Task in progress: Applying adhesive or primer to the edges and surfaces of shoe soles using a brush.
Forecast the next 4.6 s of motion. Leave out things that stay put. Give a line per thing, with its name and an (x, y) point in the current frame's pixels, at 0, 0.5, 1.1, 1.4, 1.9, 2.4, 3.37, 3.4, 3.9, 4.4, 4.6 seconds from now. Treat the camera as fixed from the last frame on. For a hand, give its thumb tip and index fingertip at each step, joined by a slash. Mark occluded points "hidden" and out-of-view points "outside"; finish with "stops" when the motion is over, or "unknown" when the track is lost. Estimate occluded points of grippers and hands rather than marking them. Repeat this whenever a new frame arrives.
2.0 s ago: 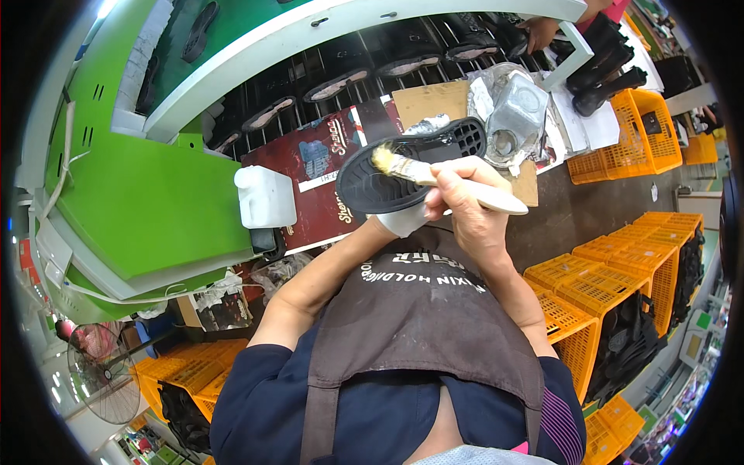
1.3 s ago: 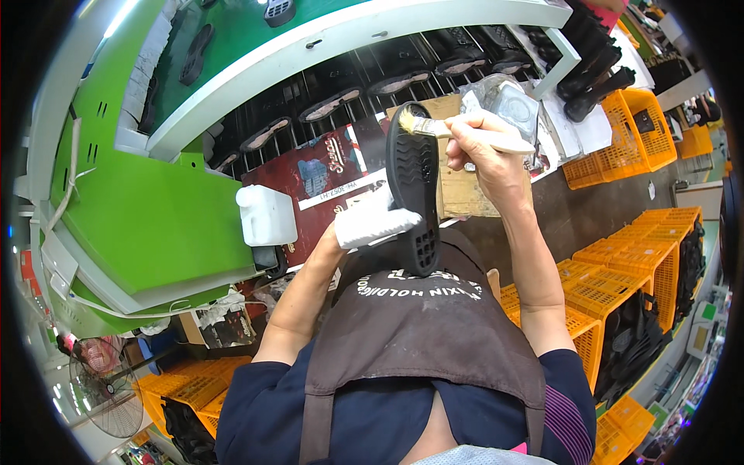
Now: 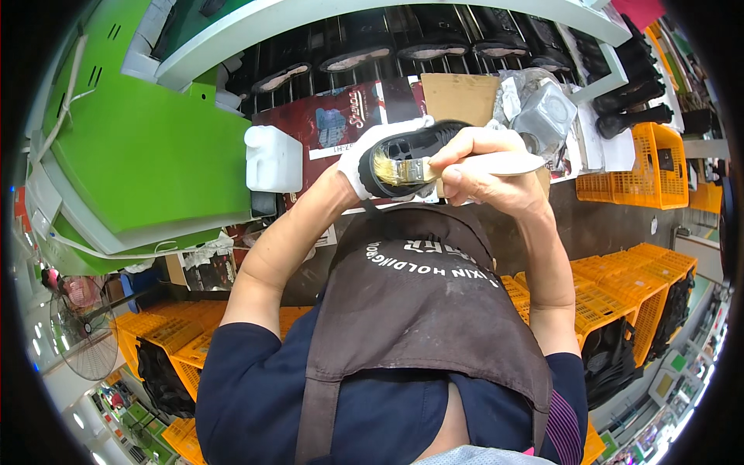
black rubber shoe sole: (421, 153) (428, 185) (422, 161) (413, 175) (427, 154) (386, 106) (412, 158) (412, 158) (408, 153) (408, 172) (414, 172)
glue brush with pale handle: (456, 167) (456, 171) (498, 179) (520, 155) (510, 156) (509, 174) (489, 195) (489, 196) (515, 174) (509, 161) (511, 156)
left hand: (423, 130)/(447, 137) (433, 171)/(445, 174) (412, 133)/(435, 133) (404, 131)/(430, 145) (427, 148)/(436, 128) (421, 161)/(422, 99) (423, 119)/(435, 105) (423, 118)/(436, 105) (380, 125)/(408, 131) (378, 131)/(416, 144) (392, 140)/(419, 143)
right hand: (448, 177)/(437, 167) (462, 189)/(447, 179) (496, 199)/(486, 182) (513, 170)/(507, 153) (496, 151)/(491, 161) (498, 178)/(496, 167) (469, 188)/(468, 187) (466, 194)/(464, 192) (509, 192)/(504, 179) (500, 167)/(494, 153) (498, 153)/(494, 141)

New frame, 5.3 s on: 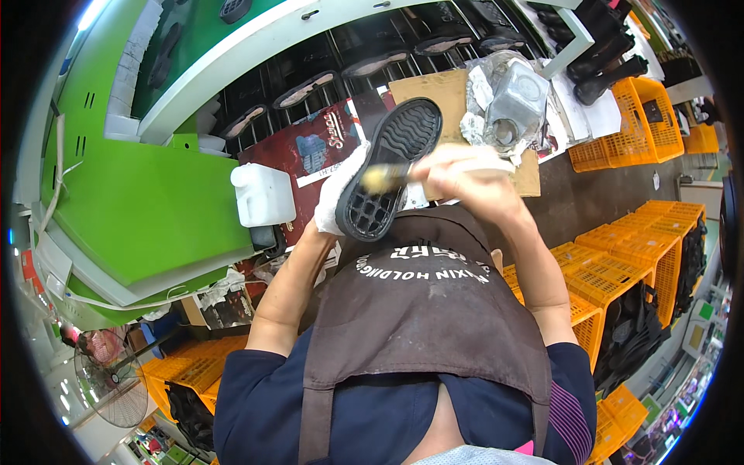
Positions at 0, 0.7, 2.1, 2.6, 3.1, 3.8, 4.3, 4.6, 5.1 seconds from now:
black rubber shoe sole: (388, 166) (387, 175) (407, 161) outside stops
glue brush with pale handle: (435, 171) (451, 150) (513, 149) (553, 163) (536, 166) (537, 141) (541, 135) (519, 126) (516, 122)
left hand: (356, 157)/(390, 146) (353, 156)/(385, 146) (379, 150)/(407, 145) outside outside (266, 28)/(249, 17) (269, 30)/(250, 19) (265, 29)/(246, 23) (260, 33)/(245, 22)
right hand: (434, 184)/(423, 175) (444, 156)/(436, 146) (517, 147)/(507, 139) (560, 161)/(553, 155) (530, 161)/(528, 159) (534, 145)/(531, 142) (543, 134)/(540, 134) (518, 128)/(516, 126) (515, 125)/(520, 135)

